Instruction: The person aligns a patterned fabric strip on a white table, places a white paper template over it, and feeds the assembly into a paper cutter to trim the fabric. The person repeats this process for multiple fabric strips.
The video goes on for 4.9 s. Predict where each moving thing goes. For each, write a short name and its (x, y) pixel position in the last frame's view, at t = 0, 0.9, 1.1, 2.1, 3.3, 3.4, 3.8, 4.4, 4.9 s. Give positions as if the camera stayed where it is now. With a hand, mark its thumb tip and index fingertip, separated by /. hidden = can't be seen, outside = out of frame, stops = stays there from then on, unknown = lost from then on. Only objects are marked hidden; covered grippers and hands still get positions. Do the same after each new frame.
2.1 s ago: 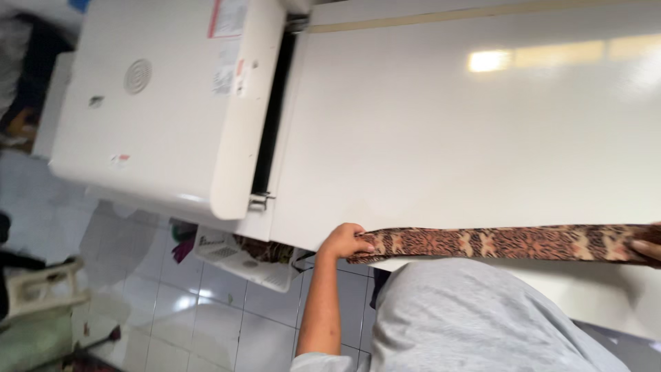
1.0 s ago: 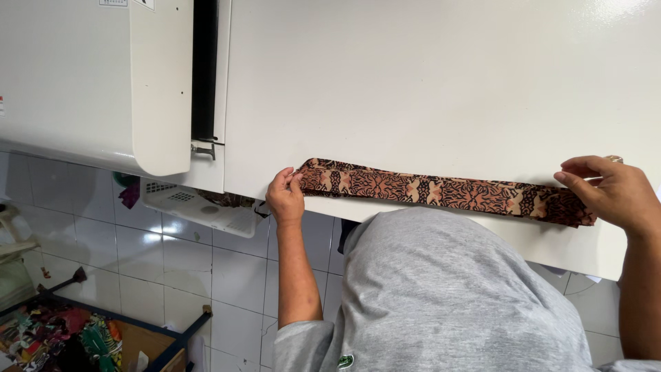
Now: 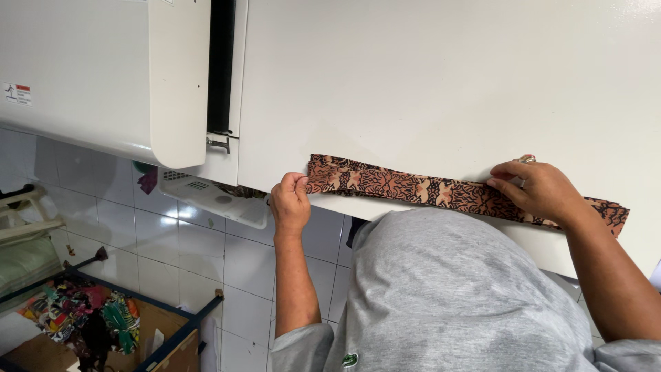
stack of patterned fabric strips: (460, 195) (448, 190) (447, 188) (462, 186) stops
patterned fabric strip: hidden hidden hidden (438, 116) (474, 100) stops
white paper strip: hidden hidden hidden hidden outside outside outside (444, 156) (442, 145)
left hand: (304, 175)/(302, 178) (309, 170)/(310, 171) (312, 170)/(309, 176) (304, 102)/(307, 109) (342, 150)/(314, 131) (341, 151)/(314, 132) (344, 155)/(320, 136) (461, 192)/(488, 159) (309, 118)/(309, 116)
right hand: (492, 184)/(493, 175) (458, 184)/(458, 176) (448, 181)/(448, 172) (573, 127)/(578, 123) outside outside outside (525, 181)/(511, 165) (555, 165)/(553, 167)

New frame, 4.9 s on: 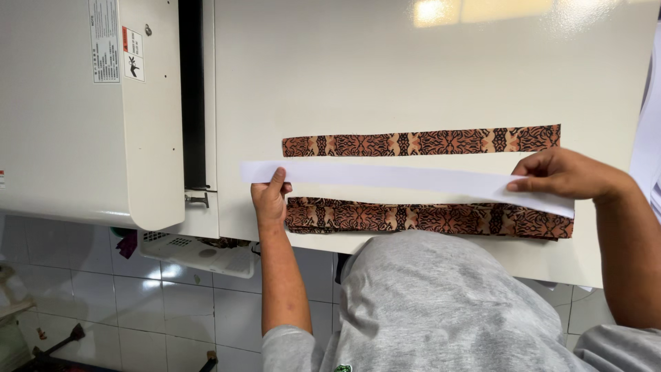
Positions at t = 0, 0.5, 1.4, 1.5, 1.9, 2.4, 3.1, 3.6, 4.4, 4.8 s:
patterned fabric strip: (421, 143) (421, 143) (421, 143) (421, 143) (421, 143) (421, 143) (421, 143) (406, 132) (324, 125) (307, 127)
white paper strip: (408, 179) (424, 143) (429, 143) (427, 146) (421, 143) (420, 145) (415, 146) (404, 138) (327, 128) (308, 129)
left hand: (280, 168)/(280, 165) (286, 146)/(286, 148) (293, 150)/(285, 150) (293, 152)/(286, 151) (289, 151)/(285, 152) (290, 153)/(286, 153) (291, 155)/(286, 149) (333, 151)/(300, 141) (265, 123)/(233, 129) (252, 124)/(220, 131)
right hand: (512, 187)/(511, 187) (546, 137)/(551, 131) (543, 138)/(550, 133) (546, 135)/(553, 130) (533, 133)/(545, 126) (536, 136)/(549, 127) (538, 147)/(543, 137) (484, 164)/(501, 139) (409, 161)/(412, 132) (395, 162)/(396, 133)

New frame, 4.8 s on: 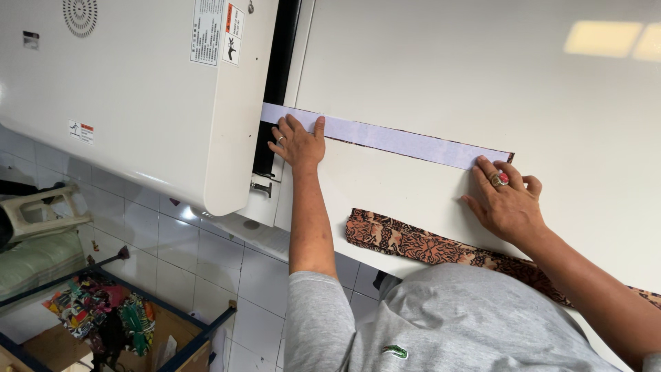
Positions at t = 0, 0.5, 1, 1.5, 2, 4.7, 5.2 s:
patterned fabric strip: (380, 137) (376, 134) (415, 240) stops
white paper strip: (378, 136) (370, 136) (338, 151) stops
left hand: (322, 119)/(287, 117) (321, 119)/(283, 117) (348, 173)/(312, 161) (354, 241)/(340, 235) (350, 243)/(338, 235) (368, 223)/(351, 211) outside/(580, 326)
right hand: (468, 200)/(478, 168) (462, 201)/(472, 169) (485, 213)/(497, 183) (502, 272)/(508, 258) (494, 283)/(496, 268) unknown

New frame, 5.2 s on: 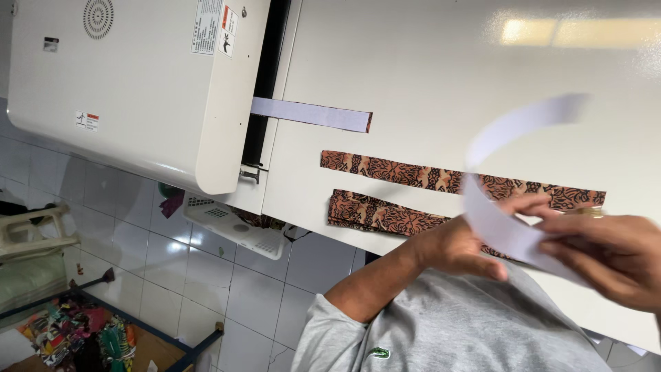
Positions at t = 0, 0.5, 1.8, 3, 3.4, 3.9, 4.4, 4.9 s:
white paper strip: (477, 191) (463, 214) (463, 185) (452, 169) (449, 167) (445, 164) (444, 172) (442, 173)
left hand: (494, 258)/(527, 206) (337, 177)/(341, 177) (329, 160)/(321, 161) (324, 160)/(319, 160) stops
right hand: (552, 247)/(539, 225) (568, 254)/(569, 256) (584, 208)/(595, 213) (576, 180)/(587, 185) (579, 173)/(593, 181) (566, 177)/(584, 161) (569, 190)/(580, 190) (569, 188)/(589, 169)

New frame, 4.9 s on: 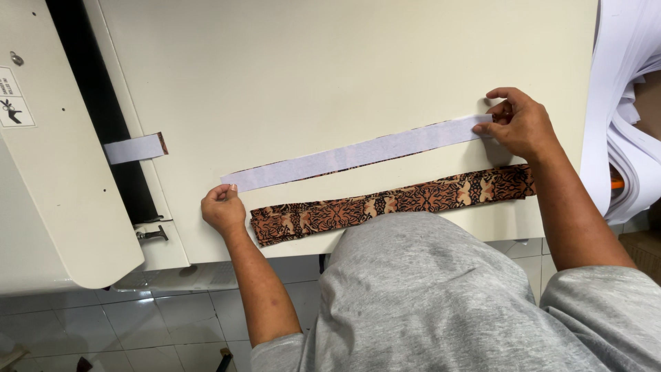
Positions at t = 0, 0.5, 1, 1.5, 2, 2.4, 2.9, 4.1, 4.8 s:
patterned fabric strip: (357, 165) (354, 158) (352, 159) (298, 138) (120, 58) (68, 32) (43, 34) (159, 204) (159, 204)
white paper strip: (356, 155) (352, 159) (355, 159) (310, 135) (156, 58) (131, 43) (45, 31) (106, 182) (106, 182)
left hand: (233, 188)/(229, 190) (234, 189)/(231, 189) (239, 188)/(238, 182) (267, 151)/(239, 144) (174, 85)/(149, 87) (145, 81)/(122, 86) (172, 104)/(143, 100) (249, 240)/(249, 233) (274, 242)/(272, 231)
right hand: (476, 129)/(487, 102) (481, 139)/(480, 131) (488, 137)/(479, 132) (470, 113)/(472, 101) (366, 41)/(370, 24) (324, 29)/(327, 8) (316, 31)/(322, 13) (466, 101)/(475, 99) (329, 224)/(318, 194)

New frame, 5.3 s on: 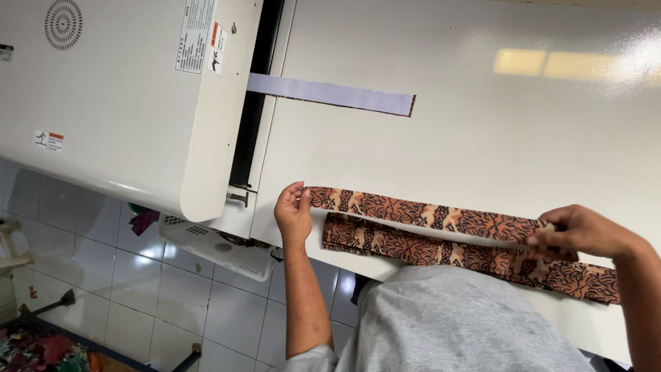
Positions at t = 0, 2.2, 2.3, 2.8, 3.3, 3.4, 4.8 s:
patterned fabric strip: (439, 217) (434, 189) stops
white paper strip: hidden hidden hidden (456, 261) (439, 223) (444, 201) (438, 193)
left hand: (307, 191)/(304, 184) (370, 226)/(344, 207) (392, 230)/(369, 209) (398, 229)/(419, 222) (314, 193)/(314, 191) (313, 178)/(311, 177) (311, 172)/(305, 173)

